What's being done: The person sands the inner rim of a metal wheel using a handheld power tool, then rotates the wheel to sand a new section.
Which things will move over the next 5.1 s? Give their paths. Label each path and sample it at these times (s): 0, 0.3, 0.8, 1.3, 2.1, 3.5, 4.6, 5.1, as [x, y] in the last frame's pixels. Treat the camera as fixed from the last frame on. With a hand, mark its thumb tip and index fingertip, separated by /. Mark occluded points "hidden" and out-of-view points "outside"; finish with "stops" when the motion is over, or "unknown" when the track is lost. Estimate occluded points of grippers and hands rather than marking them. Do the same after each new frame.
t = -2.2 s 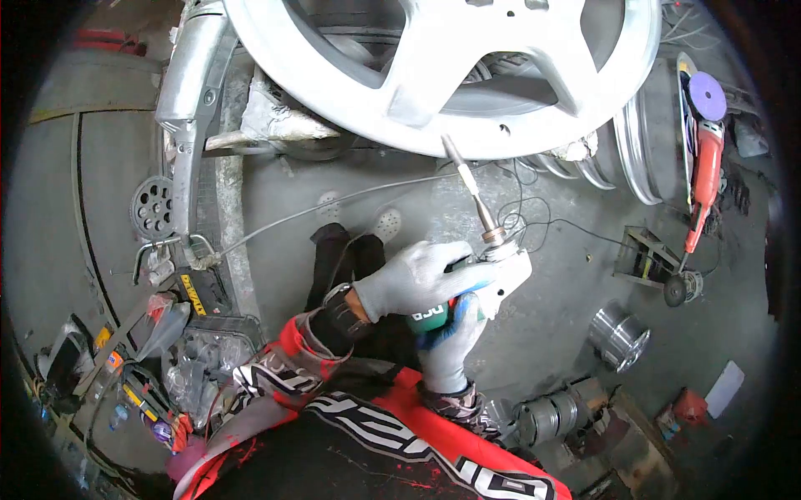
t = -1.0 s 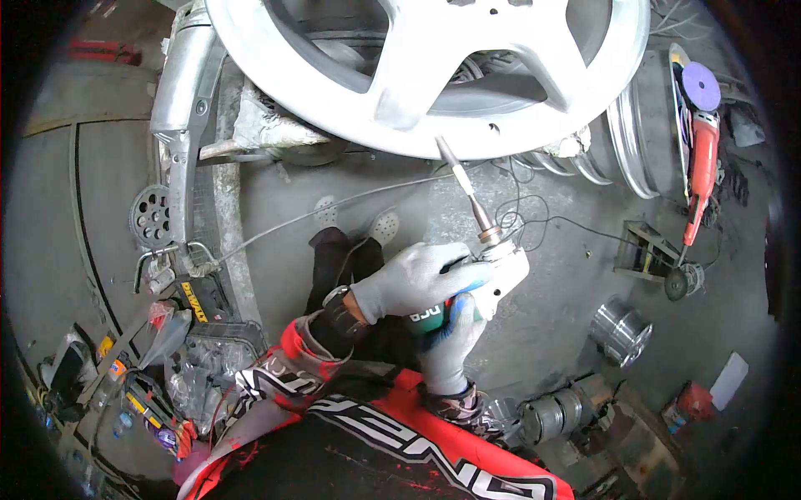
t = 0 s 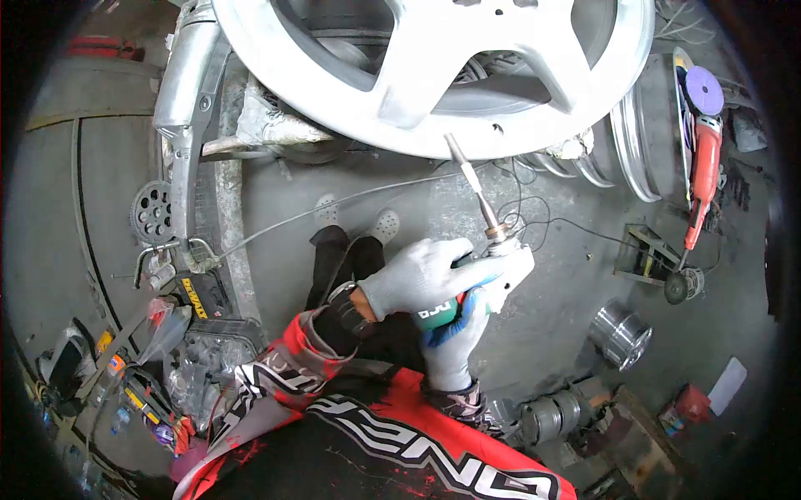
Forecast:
green and silver angle grinder with sanding bit: [489, 280] [480, 278] [501, 277] [509, 278] [496, 275] [485, 276] [494, 280] [498, 281]
left hand: [473, 272]/[473, 257] [457, 280]/[473, 261] [483, 275]/[492, 261] [488, 274]/[499, 257] [478, 274]/[488, 258] [465, 275]/[482, 258] [467, 286]/[491, 262] [469, 291]/[491, 262]
right hand: [470, 288]/[467, 261] [463, 290]/[460, 261] [474, 288]/[484, 263] [497, 286]/[492, 262] [472, 286]/[481, 262] [468, 284]/[457, 262] [474, 292]/[480, 267] [485, 292]/[479, 268]

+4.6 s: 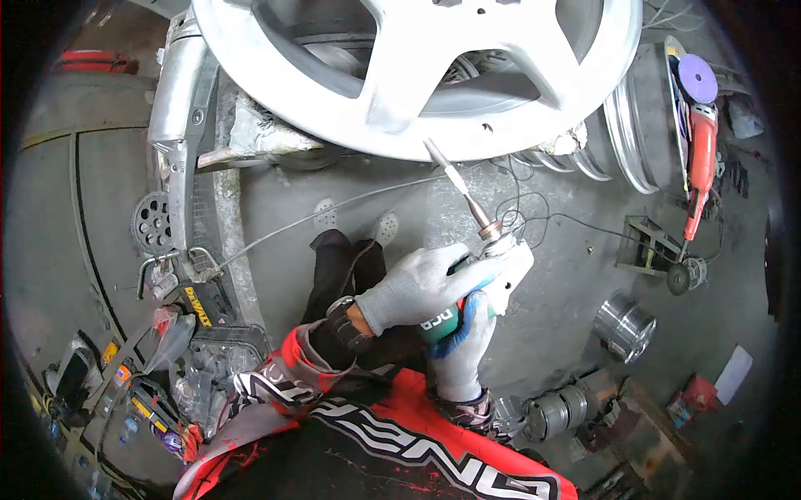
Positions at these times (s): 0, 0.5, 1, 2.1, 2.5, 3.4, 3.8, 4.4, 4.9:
left hand: [462, 287]/[486, 262] [464, 292]/[485, 263] [464, 288]/[485, 262] [469, 288]/[484, 265] [463, 292]/[479, 267] [466, 291]/[477, 267] [466, 295]/[477, 269] [459, 282]/[465, 266] [463, 290]/[479, 266]
right hand: [470, 292]/[475, 267] [481, 292]/[474, 269] [475, 294]/[474, 270] [460, 297]/[481, 268] [461, 298]/[480, 271] [460, 298]/[485, 270] [459, 300]/[489, 272] [443, 299]/[480, 272] [457, 299]/[482, 270]

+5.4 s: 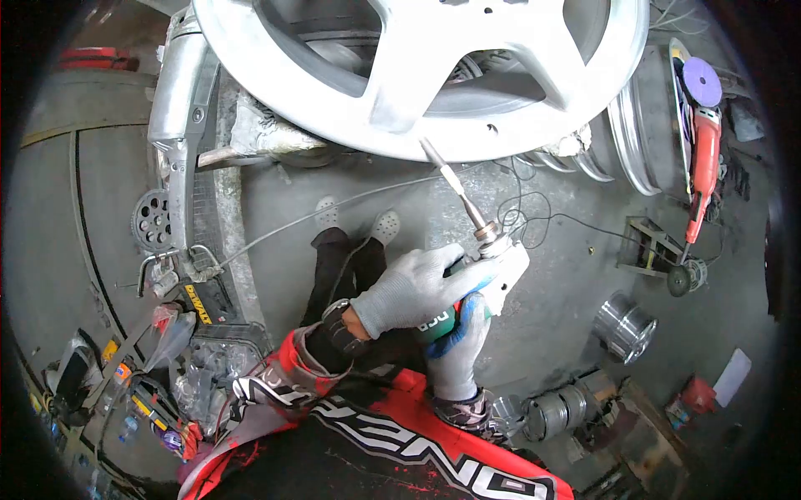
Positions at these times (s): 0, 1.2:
green and silver angle grinder with sanding bit: [484, 280] [501, 283]
right hand: [466, 295]/[467, 268] [491, 293]/[471, 266]

